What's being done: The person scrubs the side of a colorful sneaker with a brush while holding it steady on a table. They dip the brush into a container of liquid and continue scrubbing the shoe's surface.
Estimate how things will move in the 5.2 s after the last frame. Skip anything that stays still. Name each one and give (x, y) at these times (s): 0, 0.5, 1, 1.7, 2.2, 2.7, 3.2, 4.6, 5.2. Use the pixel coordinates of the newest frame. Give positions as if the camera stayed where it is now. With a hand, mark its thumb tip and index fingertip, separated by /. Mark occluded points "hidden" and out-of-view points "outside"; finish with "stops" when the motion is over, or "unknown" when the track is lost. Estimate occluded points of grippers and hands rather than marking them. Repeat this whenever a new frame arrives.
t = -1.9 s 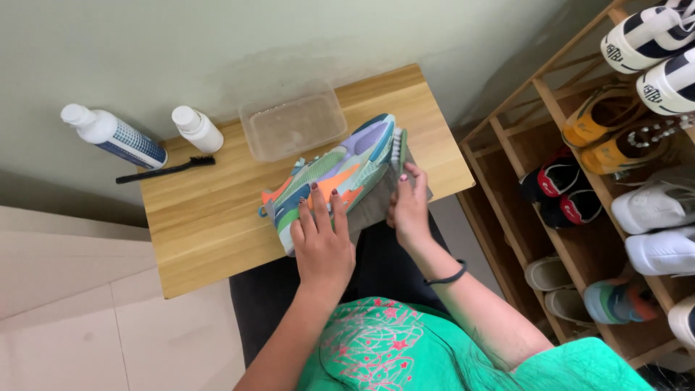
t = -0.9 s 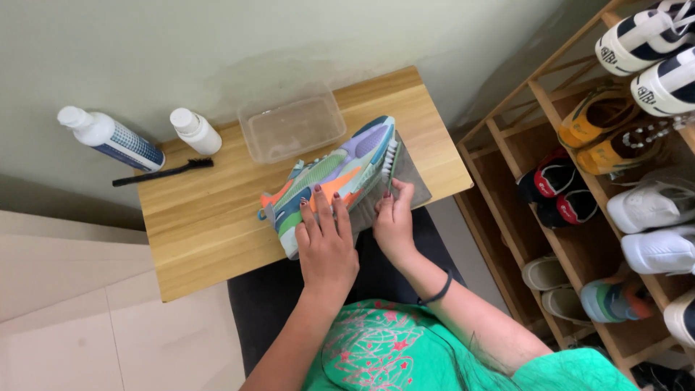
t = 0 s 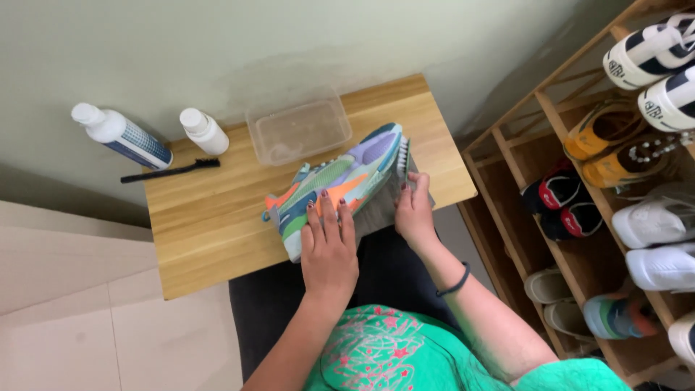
green shoe brush with white bristles: (404, 175) (406, 173) (403, 177) (403, 180) (399, 181) (397, 195) (394, 198) (399, 172) (401, 151)
left hand: (335, 230)/(342, 202) (339, 226)/(343, 202) (348, 233)/(345, 204) (353, 229)/(349, 194) (353, 231)/(349, 194) stops
right hand: (409, 186)/(407, 177) (407, 190)/(406, 178) (405, 193)/(404, 182) (407, 198)/(404, 187) (400, 202)/(401, 187) (400, 211)/(398, 198) (398, 213)/(395, 202) (401, 190)/(399, 178) (401, 173)/(400, 158)

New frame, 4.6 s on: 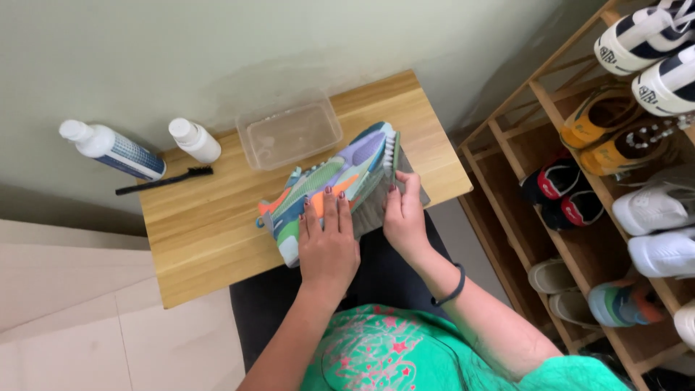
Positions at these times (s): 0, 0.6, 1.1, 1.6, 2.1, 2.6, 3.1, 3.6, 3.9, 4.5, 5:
colorful sneaker: (327, 190) (327, 190) (326, 190) (326, 189) (325, 188) (325, 188) (328, 187) (331, 193) (312, 198) (316, 194) (319, 187)
green shoe brush with white bristles: (392, 171) (392, 150) (391, 169) (388, 179) (393, 164) (385, 182) (421, 99) (426, 106) (409, 109) (414, 149) (405, 179)
left hand: (346, 235)/(341, 196) (345, 236)/(341, 198) (346, 235)/(340, 198) (342, 240)/(339, 198) (341, 239)/(338, 195) (337, 241)/(337, 198) (338, 252)/(339, 207) (336, 267)/(305, 220) (319, 274)/(291, 226) (340, 242)/(323, 199) (327, 211)/(309, 157)
right hand: (394, 189)/(392, 177) (393, 172)/(392, 157) (391, 190)/(390, 174) (392, 203)/(391, 189) (397, 184)/(395, 168) (389, 206)/(387, 190) (423, 111)/(424, 100) (429, 116)/(436, 98) (413, 123)/(421, 101) (419, 167)/(423, 146) (408, 192)/(413, 174)

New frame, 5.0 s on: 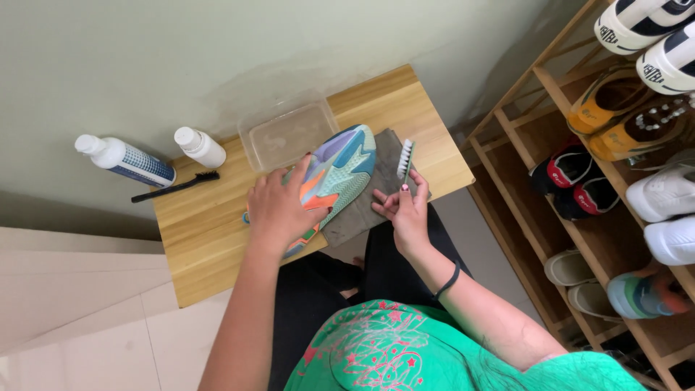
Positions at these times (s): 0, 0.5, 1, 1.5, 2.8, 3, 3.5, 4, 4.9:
green shoe brush with white bristles: (404, 176) (419, 178) (392, 170) (378, 185) (371, 202) (371, 200) (373, 192) (377, 186) (374, 183)
left hand: (326, 211)/(307, 159) (336, 211)/(305, 179) (336, 206)/(318, 165) (347, 233)/(330, 184) stops
right hand: (408, 188)/(412, 170) (422, 191)/(426, 173) (395, 185)/(399, 164) (382, 198)/(382, 178) (378, 216)/(373, 199) (377, 215)/(374, 198) (377, 213)/(373, 194) (381, 203)/(377, 186) (379, 204)/(380, 187)

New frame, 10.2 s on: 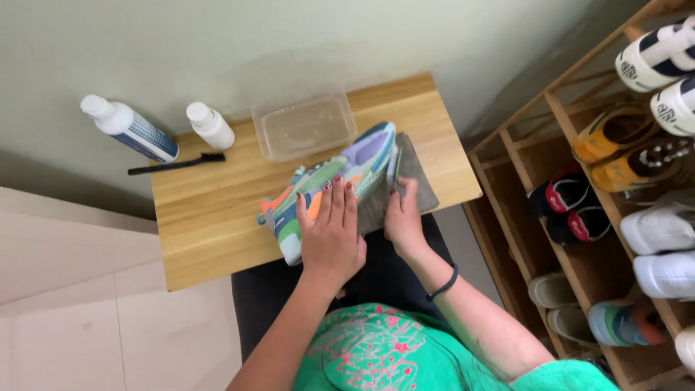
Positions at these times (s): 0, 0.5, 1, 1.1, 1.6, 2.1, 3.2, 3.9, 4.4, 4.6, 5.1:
right hand: (400, 191)/(397, 181) (389, 205)/(389, 193) (387, 207)/(385, 193) (392, 206)/(387, 194) (390, 202)/(390, 186) (404, 190)/(401, 174) (398, 201)/(390, 184) (397, 202)/(390, 185) (396, 211)/(391, 191) (396, 196)/(398, 182) (394, 198)/(396, 183)

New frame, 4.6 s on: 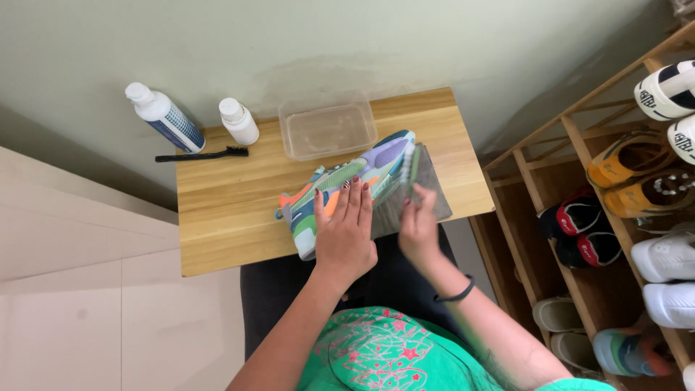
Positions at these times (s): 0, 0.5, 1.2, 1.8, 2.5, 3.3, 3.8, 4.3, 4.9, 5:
green shoe brush with white bristles: (410, 182) (405, 189) (397, 197) (394, 209) (394, 202) (391, 204) (395, 202) (399, 203) (394, 201) (383, 204)
right hand: (411, 203)/(413, 189) (408, 204)/(412, 190) (403, 214)/(403, 201) (396, 220)/(396, 211) (399, 217)/(397, 203) (389, 222)/(391, 207) (400, 217)/(400, 204) (401, 214)/(402, 201) (398, 216)/(398, 204) (385, 225)/(385, 209)

